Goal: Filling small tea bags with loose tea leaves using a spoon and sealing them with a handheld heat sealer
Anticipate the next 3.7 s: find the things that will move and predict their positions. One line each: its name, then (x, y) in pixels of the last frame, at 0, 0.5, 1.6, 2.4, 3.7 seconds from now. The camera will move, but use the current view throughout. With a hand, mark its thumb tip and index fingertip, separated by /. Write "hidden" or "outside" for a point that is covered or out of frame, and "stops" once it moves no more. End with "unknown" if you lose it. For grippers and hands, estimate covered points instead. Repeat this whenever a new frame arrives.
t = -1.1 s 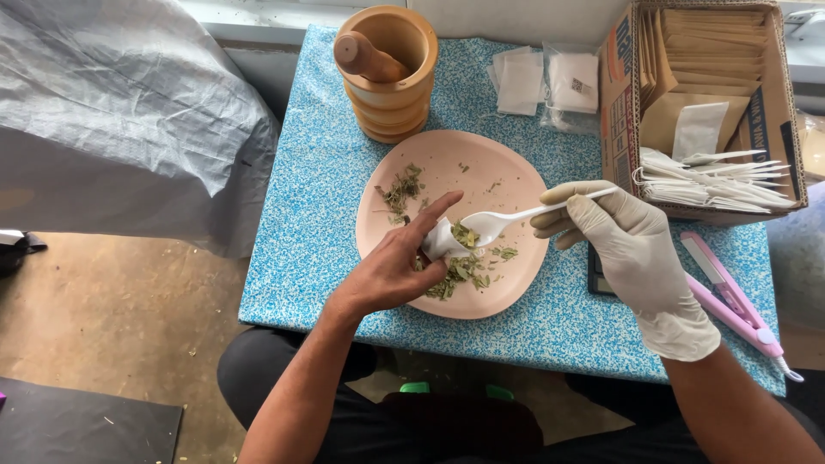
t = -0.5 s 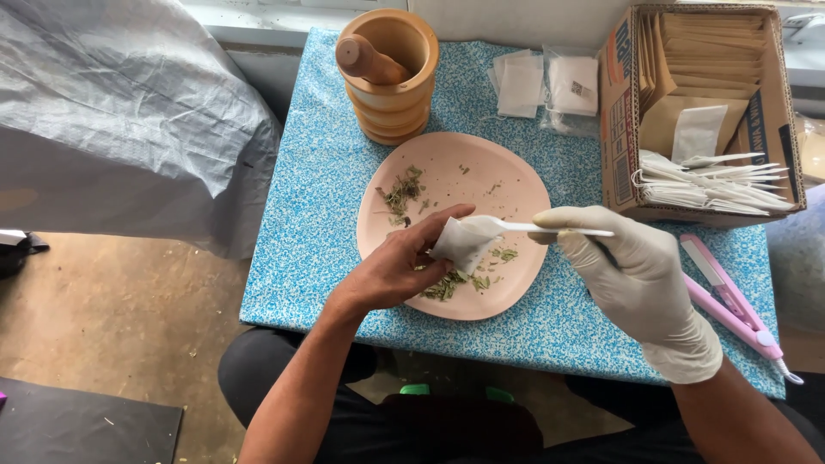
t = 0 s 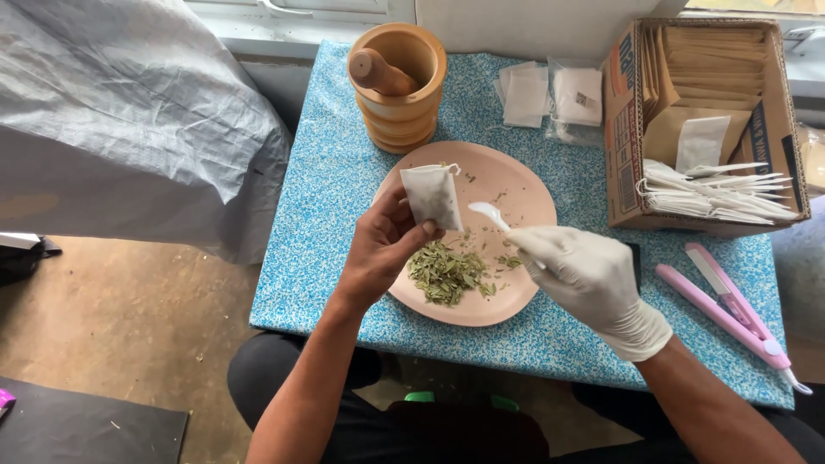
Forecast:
white plastic spoon: (508, 229) (481, 238) stops
small white tea bag: (432, 197) (469, 227) (499, 250) (490, 245) (424, 192)
left hand: (435, 227)/(429, 178) (461, 247)/(469, 208) (478, 263)/(499, 231) (475, 260)/(495, 227) (424, 232)/(424, 198)
right hand: (528, 246)/(507, 232) (524, 261)/(529, 223) (521, 249)/(516, 245) (525, 245)/(512, 232) (676, 237)/(650, 223)

